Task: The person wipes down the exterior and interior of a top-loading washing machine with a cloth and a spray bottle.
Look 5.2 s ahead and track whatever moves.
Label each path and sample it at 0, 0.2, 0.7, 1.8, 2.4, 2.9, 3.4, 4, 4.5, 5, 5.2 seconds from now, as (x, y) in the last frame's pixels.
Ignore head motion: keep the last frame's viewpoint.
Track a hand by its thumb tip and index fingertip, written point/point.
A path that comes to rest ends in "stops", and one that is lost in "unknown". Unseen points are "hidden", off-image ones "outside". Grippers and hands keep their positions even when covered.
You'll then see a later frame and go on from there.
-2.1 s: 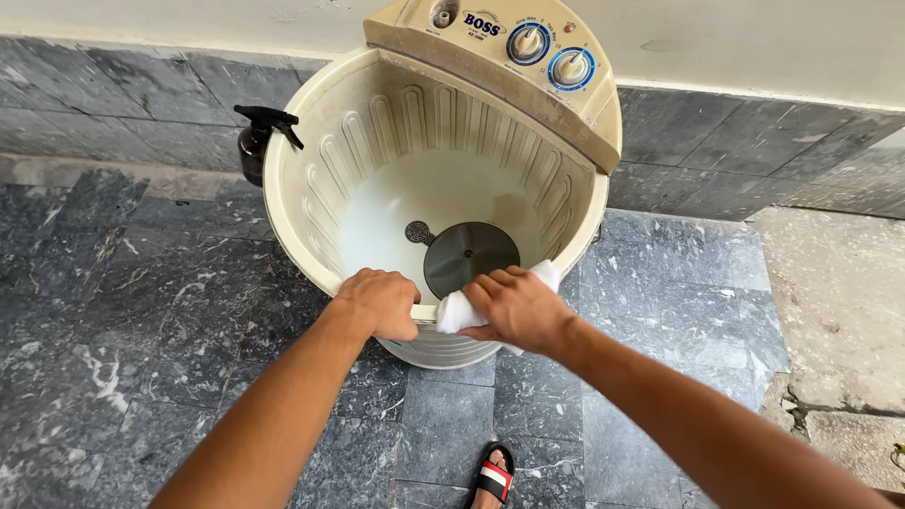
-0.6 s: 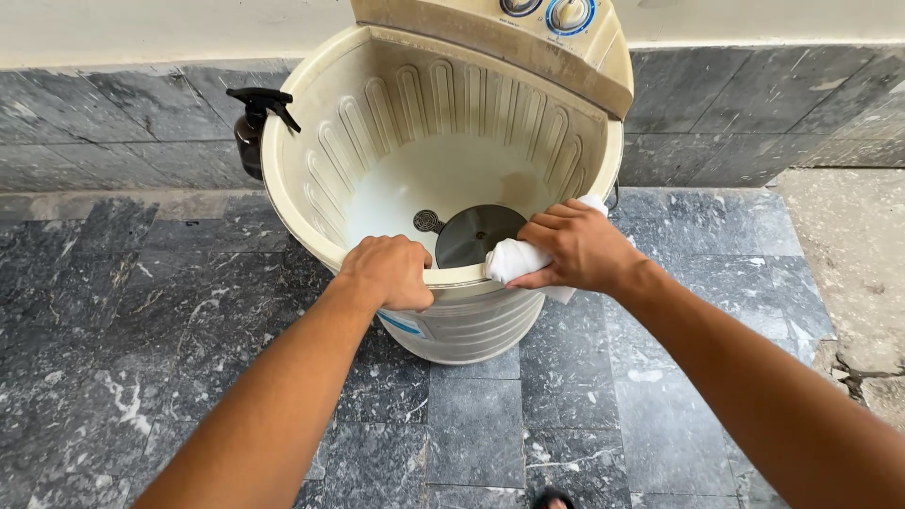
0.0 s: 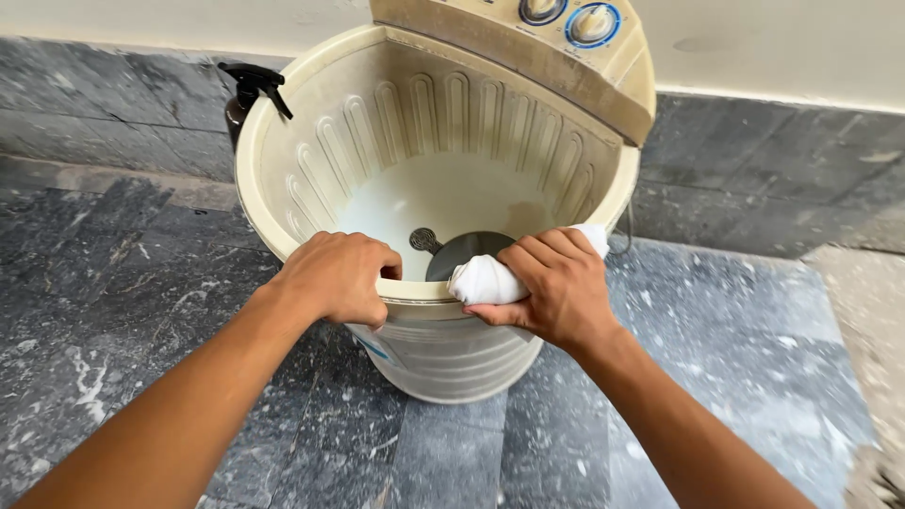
white cloth: (492, 279) (497, 255) (578, 263) (522, 283) (531, 279) (585, 243) (521, 284) (510, 303) (560, 257) (527, 288) (564, 257)
beige top-loading washing machine: (441, 198) (440, 218) (424, 330) (416, 339) (419, 340) (426, 340) (424, 349) stops
left hand: (364, 322)/(388, 282) (368, 311)/(393, 261) (468, 291)/(450, 270) (470, 298)/(445, 268) (469, 298)/(443, 272) (469, 296)/(448, 270) (466, 299)/(445, 273) (466, 297)/(445, 271) (463, 294)/(442, 269) (448, 305)/(438, 266) (445, 302)/(425, 270)
right hand: (467, 314)/(503, 262) (469, 271)/(506, 233) (560, 266)/(597, 231) (479, 306)/(540, 272) (493, 294)/(566, 262) (567, 255)/(593, 209) (484, 306)/(541, 277) (466, 322)/(537, 294) (544, 272)/(579, 235) (502, 293)/(574, 270) (561, 263)/(596, 228)

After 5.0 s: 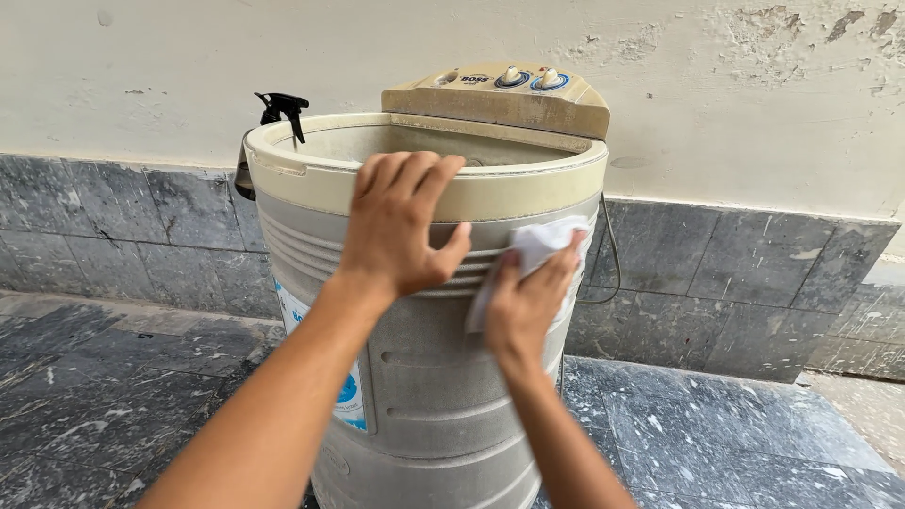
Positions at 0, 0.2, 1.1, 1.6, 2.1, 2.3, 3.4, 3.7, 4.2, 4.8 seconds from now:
white cloth: (537, 250) (570, 240) (595, 240) (582, 253) (581, 251) (581, 252) (522, 259) (562, 231) (527, 212) (505, 177)
right hand: (513, 248)/(583, 232) (568, 228)/(596, 218) (594, 228)/(592, 227) (582, 245)/(583, 243) (579, 241)/(591, 247) (581, 241)/(594, 250) (491, 277)/(548, 236) (555, 230)/(599, 207) (501, 241)/(548, 189) (467, 215)/(506, 161)

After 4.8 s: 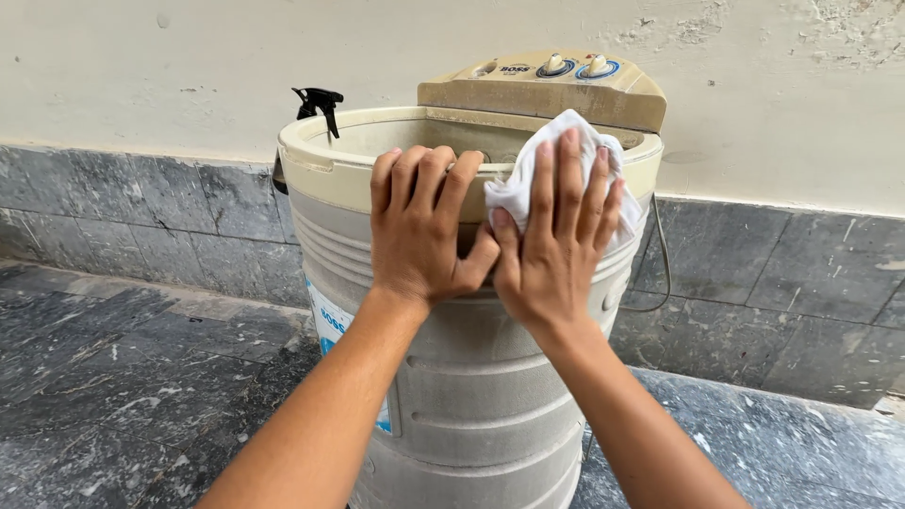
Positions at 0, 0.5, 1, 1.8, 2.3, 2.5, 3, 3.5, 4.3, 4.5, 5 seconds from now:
white cloth: (549, 173) (612, 168) (496, 156) (599, 149) (590, 156) (539, 149) (621, 150) (505, 166) (555, 159) (517, 162) (523, 157)
beige top-loading washing machine: (464, 286) (461, 284) (464, 289) (480, 291) (495, 287) (493, 291) (483, 290) (486, 288) (488, 291) (489, 290) (497, 289)
left hand: (487, 226)/(474, 156) (484, 223)/(470, 162) (477, 210)/(453, 154) (485, 171)/(427, 186) (524, 174)/(465, 197) (506, 170)/(461, 191) (453, 229)/(410, 158) (445, 219)/(407, 147) (452, 229)/(412, 149) (454, 228)/(416, 152) (458, 205)/(426, 162)
right hand: (504, 214)/(551, 154) (602, 177)/(617, 141) (472, 155)/(501, 149) (592, 145)/(595, 148) (579, 144)/(593, 160) (526, 144)/(548, 160) (619, 139)/(616, 157) (452, 152)/(488, 160) (533, 143)/(552, 163) (476, 143)/(507, 165) (495, 145)/(524, 172)

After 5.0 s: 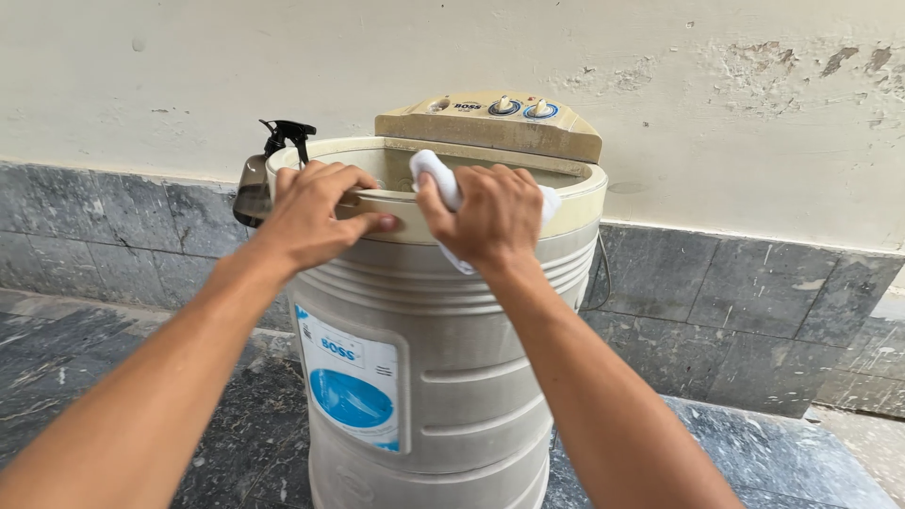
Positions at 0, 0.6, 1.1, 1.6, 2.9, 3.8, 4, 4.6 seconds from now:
white cloth: (452, 192) (499, 187) (473, 185) (436, 195) (426, 223) (450, 254) (415, 253) (516, 248)
beige top-loading washing machine: (433, 304) (408, 302) (400, 293) (405, 292) (406, 299) (397, 298) (400, 301) (396, 295)
left hand: (399, 231)/(375, 193) (454, 235)/(421, 201) (398, 245)/(361, 193) (386, 223)/(361, 194) (378, 225)/(359, 186) (382, 222)/(354, 181) stops
right hand: (428, 183)/(456, 204) (487, 175)/(498, 188) (458, 171)/(475, 188) (417, 205)/(444, 178) (386, 248)/(433, 203) (416, 262)/(480, 231) (376, 283)/(419, 233) (499, 248)/(559, 224)

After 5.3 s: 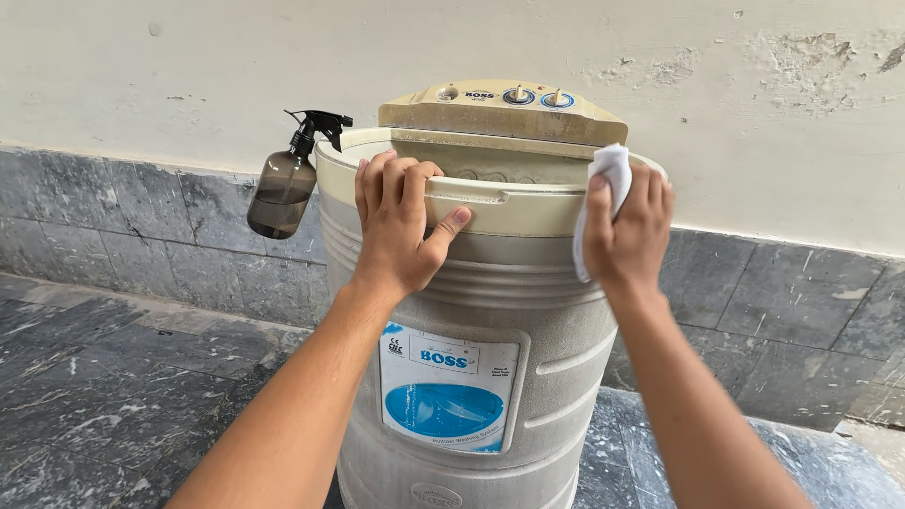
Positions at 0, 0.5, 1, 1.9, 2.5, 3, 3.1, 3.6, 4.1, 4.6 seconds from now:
white cloth: (607, 184) (518, 185) (570, 182) (573, 177) (606, 180) (536, 183) (521, 184) (602, 179) (535, 179) (598, 249)
beige top-loading washing machine: (478, 297) (488, 301) (490, 301) (493, 302) (500, 303) (493, 305) stops
right hand: (598, 185)/(615, 169) (498, 182)/(525, 194) (560, 168)/(572, 180) (563, 167)/(572, 185) (593, 168)/(597, 183) (507, 164)/(533, 199) (491, 164)/(519, 197) (591, 163)/(597, 188) (522, 173)/(540, 185) (572, 252)/(633, 211)

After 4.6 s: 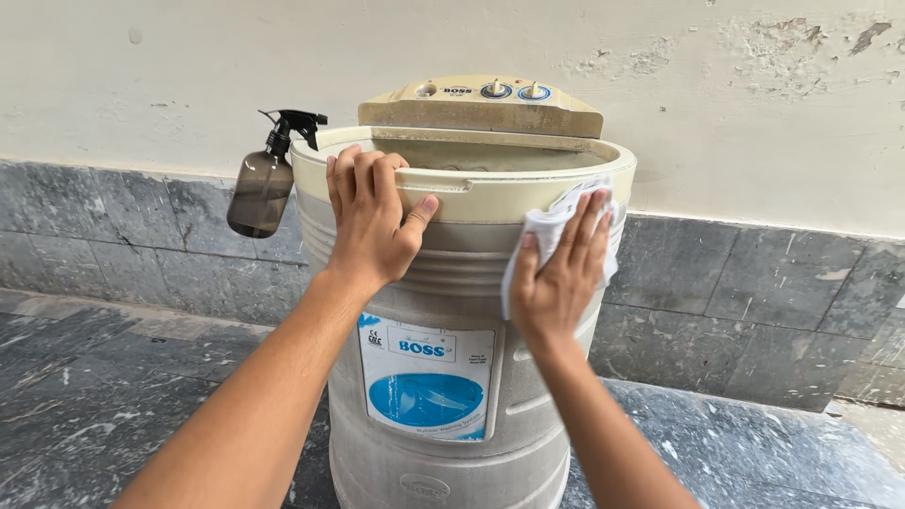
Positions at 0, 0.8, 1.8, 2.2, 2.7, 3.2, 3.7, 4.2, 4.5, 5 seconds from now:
white cloth: (559, 232) (567, 237) (465, 174) (524, 175) (458, 178) (543, 173) (460, 175) (508, 175) (476, 175) (523, 174)
left hand: (433, 203)/(400, 162) (434, 204)/(402, 170) (432, 206)/(401, 163) (436, 207)/(404, 167) (415, 220)/(402, 167) (430, 206)/(403, 174) stops
right hand: (534, 236)/(589, 194) (547, 228)/(615, 207) (437, 164)/(468, 178) (513, 165)/(526, 175) (427, 165)/(470, 196) (533, 158)/(545, 183) (439, 169)/(475, 189) (497, 158)/(521, 203) (452, 166)/(484, 193) (513, 151)/(544, 199)

